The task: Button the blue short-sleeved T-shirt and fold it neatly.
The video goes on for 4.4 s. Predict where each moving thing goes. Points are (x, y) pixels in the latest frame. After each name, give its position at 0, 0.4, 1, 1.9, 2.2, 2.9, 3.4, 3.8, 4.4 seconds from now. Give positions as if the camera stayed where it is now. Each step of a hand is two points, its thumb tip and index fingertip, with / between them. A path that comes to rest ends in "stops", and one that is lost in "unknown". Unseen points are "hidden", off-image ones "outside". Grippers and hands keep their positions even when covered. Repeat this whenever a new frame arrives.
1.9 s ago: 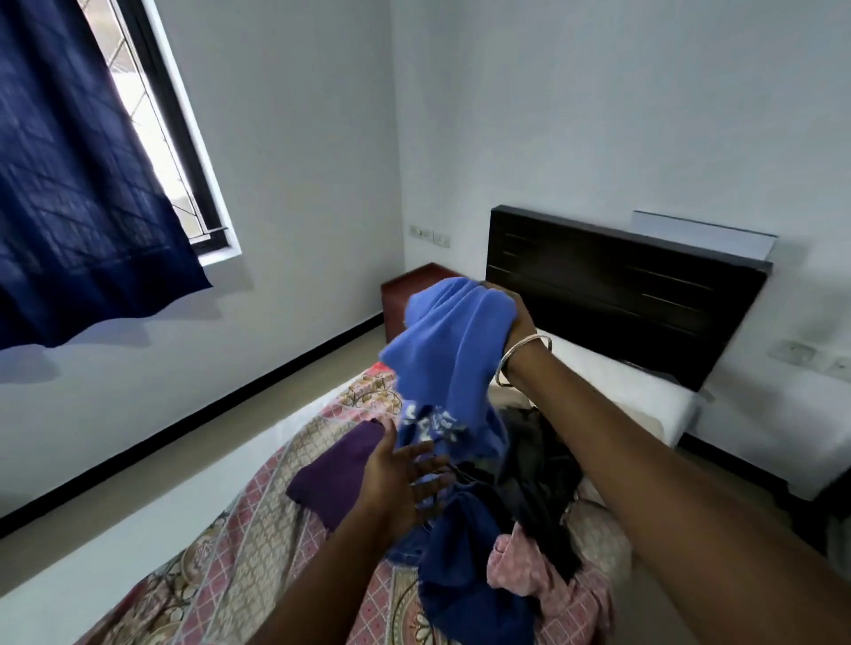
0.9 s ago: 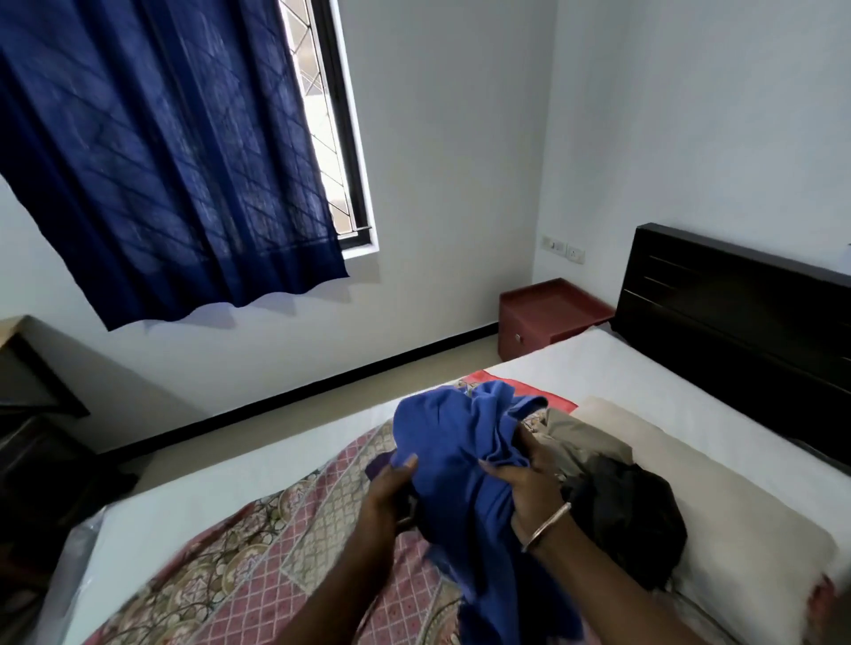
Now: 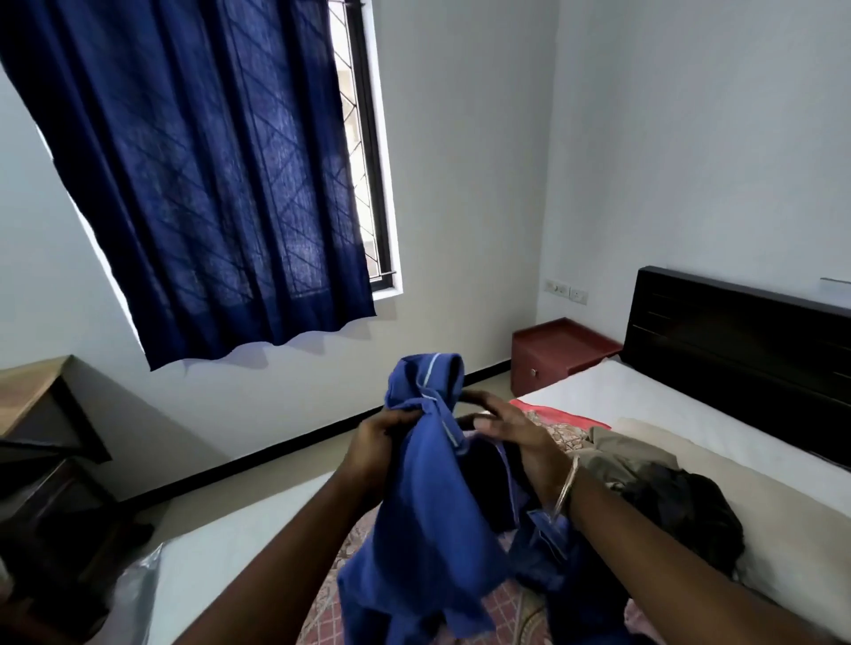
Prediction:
blue NY polo shirt: (428, 519) (435, 488) (456, 428) (487, 435) (491, 446) (449, 476) (483, 490) (435, 491) (426, 542)
left hand: (417, 418)/(437, 416) (411, 349)/(431, 348) (356, 298)/(375, 289) (413, 281)/(398, 270) (431, 282)/(429, 305) (356, 348)/(383, 345) (357, 359)/(364, 353) (342, 349)/(347, 369) (285, 471)/(281, 434)
right hand: (467, 435)/(448, 404) (422, 304)/(427, 309) (439, 280)/(442, 281) (438, 285)/(417, 283) (450, 293)/(431, 281) (509, 308)/(484, 310) (521, 334)/(495, 316) (483, 302)/(486, 297) (499, 362)/(503, 354)

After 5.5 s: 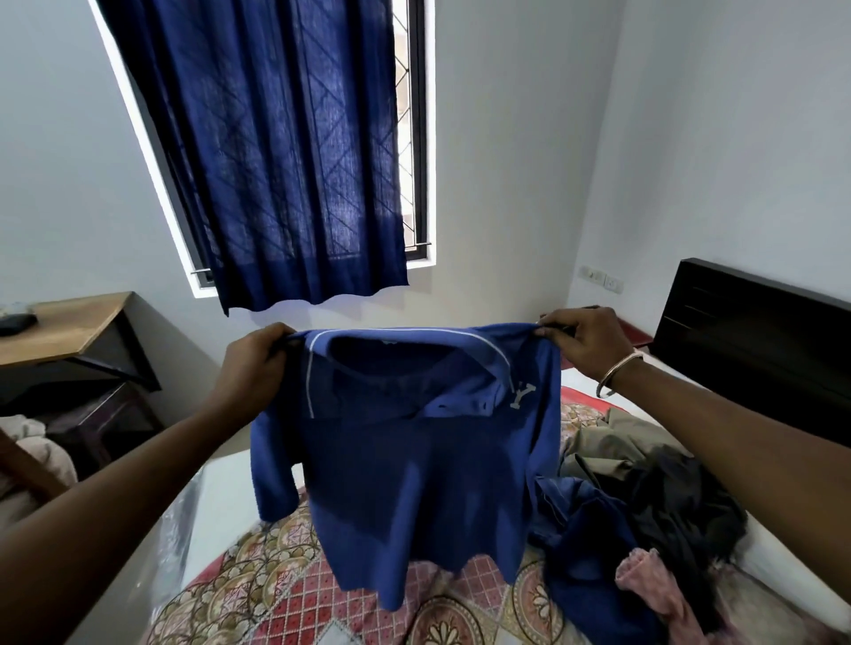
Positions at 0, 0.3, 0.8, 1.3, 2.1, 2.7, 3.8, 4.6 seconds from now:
blue NY polo shirt: (412, 455) (413, 460) (423, 515) outside (417, 604) (414, 589) (414, 583) (419, 591)
left hand: (279, 344)/(297, 343) (275, 370)/(281, 362) (317, 421)/(293, 433) (289, 539)/(284, 555) (342, 535)/(340, 521) (368, 523)/(374, 518) (403, 547)/(404, 540) (409, 543)/(407, 540)
right hand: (540, 329)/(539, 327) (556, 312)/(554, 315) (517, 396)/(528, 410) (495, 530)/(492, 527) (434, 520)/(437, 510) (436, 554)/(439, 533) (416, 495)/(409, 484) (417, 535)/(411, 535)

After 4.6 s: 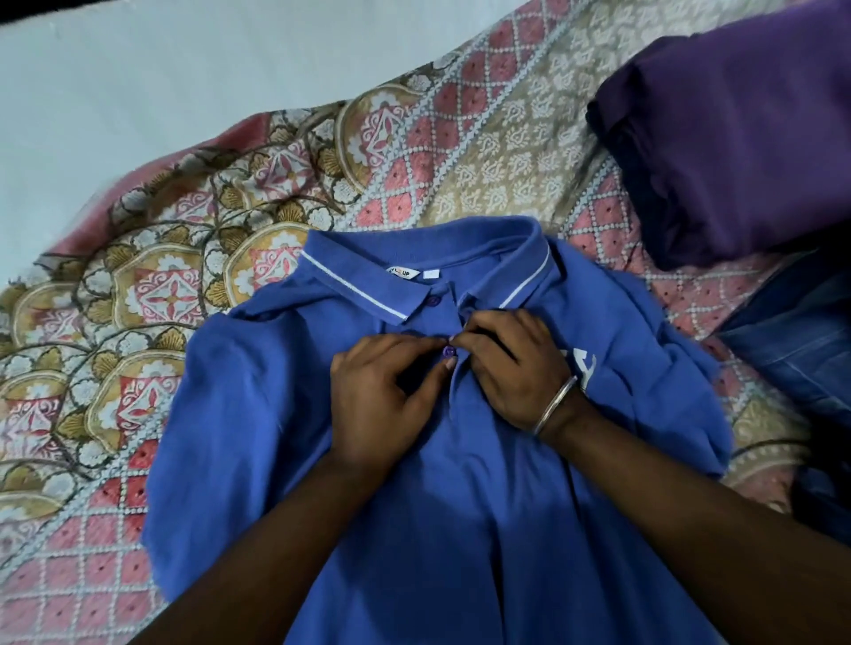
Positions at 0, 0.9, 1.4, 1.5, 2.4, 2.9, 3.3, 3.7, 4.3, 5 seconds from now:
blue NY polo shirt: (465, 479) (474, 482) (474, 486) (474, 487) (459, 491) (461, 473) (472, 466) (463, 466) stops
left hand: (450, 353)/(443, 340) (474, 352)/(461, 342) (459, 347)/(457, 330) (457, 345)/(455, 339) (440, 346)/(453, 334) (441, 277)/(431, 268) (444, 290)/(439, 282) (436, 277)/(437, 286) (450, 272)/(442, 297) (438, 285)/(445, 286)
right hand: (473, 336)/(455, 327) (469, 339)/(462, 326) (471, 342)/(462, 323) (470, 345)/(462, 317) (465, 343)/(468, 299) (470, 345)/(473, 299) (495, 294)/(470, 269) (472, 280)/(454, 276) (450, 288)/(449, 275) (458, 289)/(455, 273)

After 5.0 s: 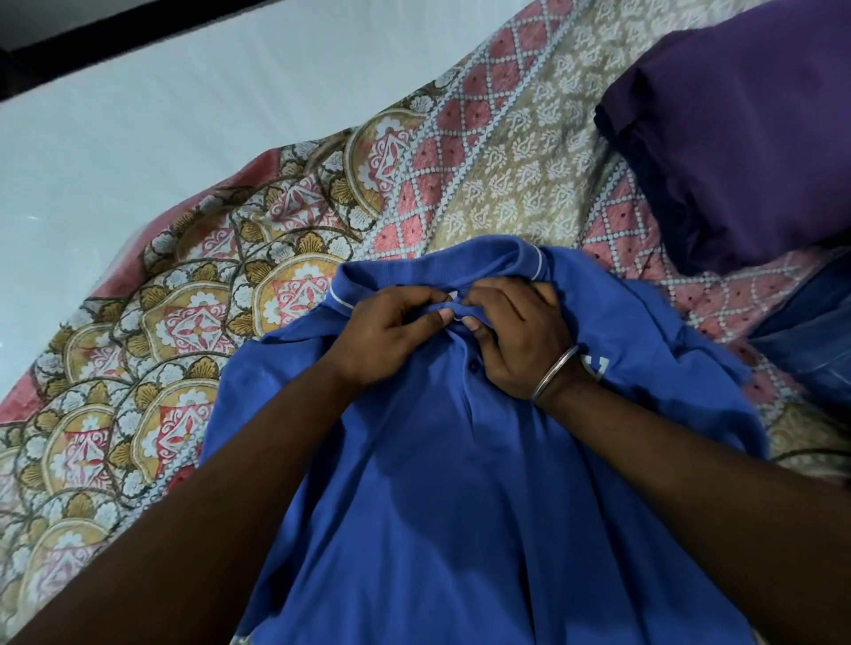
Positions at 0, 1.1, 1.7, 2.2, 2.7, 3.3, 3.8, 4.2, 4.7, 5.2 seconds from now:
blue NY polo shirt: (479, 485) (481, 484) (474, 479) (487, 483) (482, 504) (531, 545) (523, 545) (538, 548) (540, 548) (539, 572)
left hand: (450, 305)/(458, 303) (461, 323)/(458, 312) (412, 297)/(431, 283) (426, 328)/(416, 291) (507, 297)/(483, 265) (635, 380)/(581, 307) (638, 383)/(582, 309) (678, 401)/(629, 323) (700, 502)/(694, 385) (636, 545)/(619, 477)
right hand: (470, 307)/(467, 291) (469, 305)/(464, 285) (460, 307)/(471, 283) (500, 326)/(472, 316) (666, 335)/(680, 345) (789, 351)/outside (710, 341)/(732, 338) (758, 316)/(790, 326) (801, 330)/(844, 315) (726, 561)/(740, 522)

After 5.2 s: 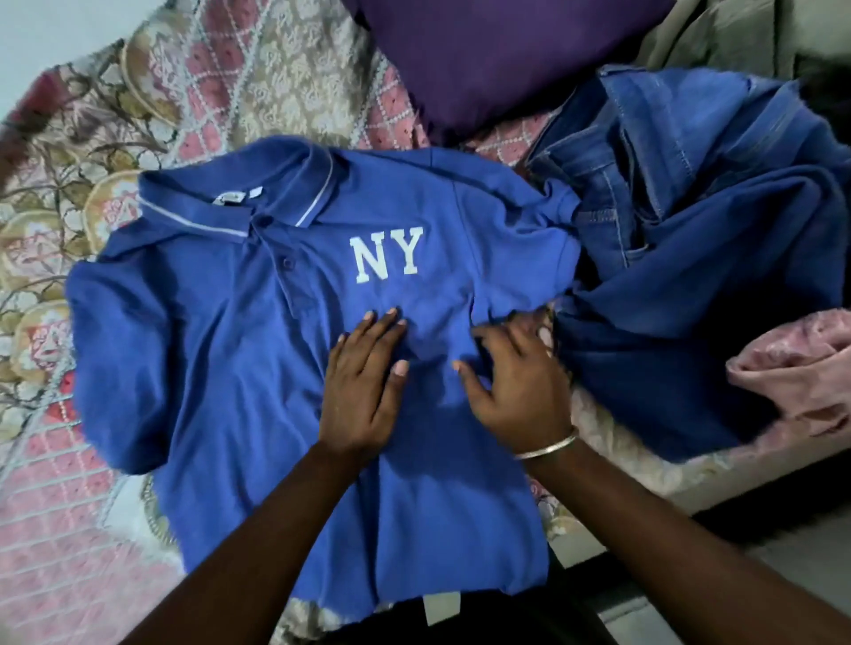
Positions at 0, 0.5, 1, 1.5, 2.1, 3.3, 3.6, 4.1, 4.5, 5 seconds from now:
blue NY polo shirt: (332, 386) (329, 374) (312, 421) (327, 445) (350, 407) (355, 430) (358, 417) (345, 416) (314, 406) (292, 421)
left hand: (399, 357)/(400, 318) (231, 523)/(171, 555) (184, 599)/(193, 604) outside/(215, 626) (245, 634)/(227, 638) outside outside (233, 516)/(191, 489) (94, 478)/(114, 480) outside/(8, 431)
right hand: (463, 358)/(480, 334) (480, 424)/(493, 409) (494, 525)/(503, 502) (560, 528)/(535, 527) (571, 546)/(585, 532) (613, 548)/(621, 549) (582, 552)/(609, 527) (364, 488)/(364, 432) (222, 436)/(218, 374) (216, 413)/(212, 347)

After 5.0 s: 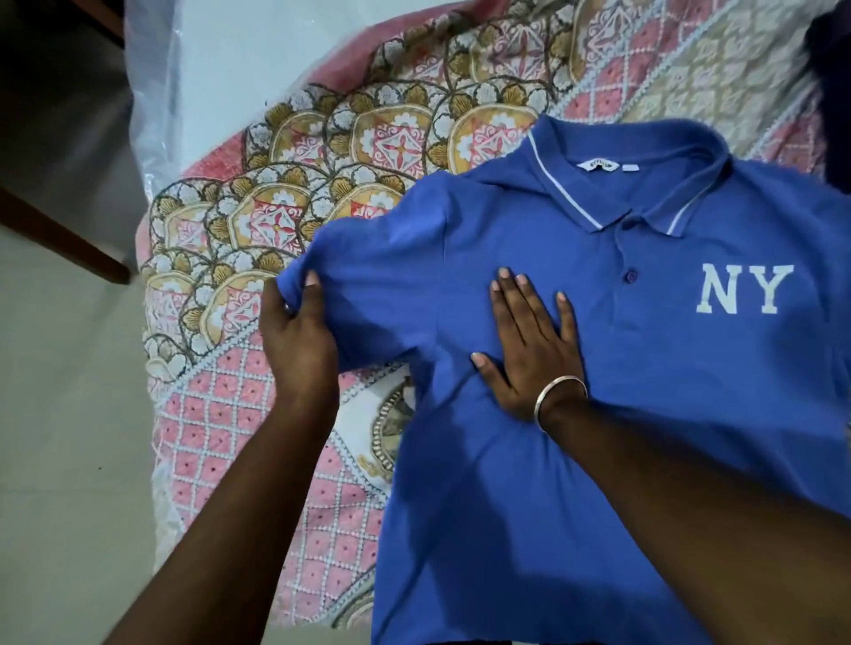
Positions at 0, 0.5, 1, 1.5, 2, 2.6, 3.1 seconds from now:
blue NY polo shirt: (612, 386) (600, 373) (598, 378) (597, 375) (602, 379) (613, 378) (641, 371)
left hand: (314, 276)/(316, 275) (350, 230)/(335, 215) (333, 190)/(331, 189) (323, 183)/(327, 186) (420, 412)/(405, 360) (420, 411)/(399, 360) (699, 356)/(666, 310)
right hand: (478, 347)/(502, 282) (480, 348)/(503, 281) (466, 368)/(482, 300) (413, 525)/(402, 539) (448, 520)/(441, 473) (517, 517)/(548, 443) (842, 386)/outside

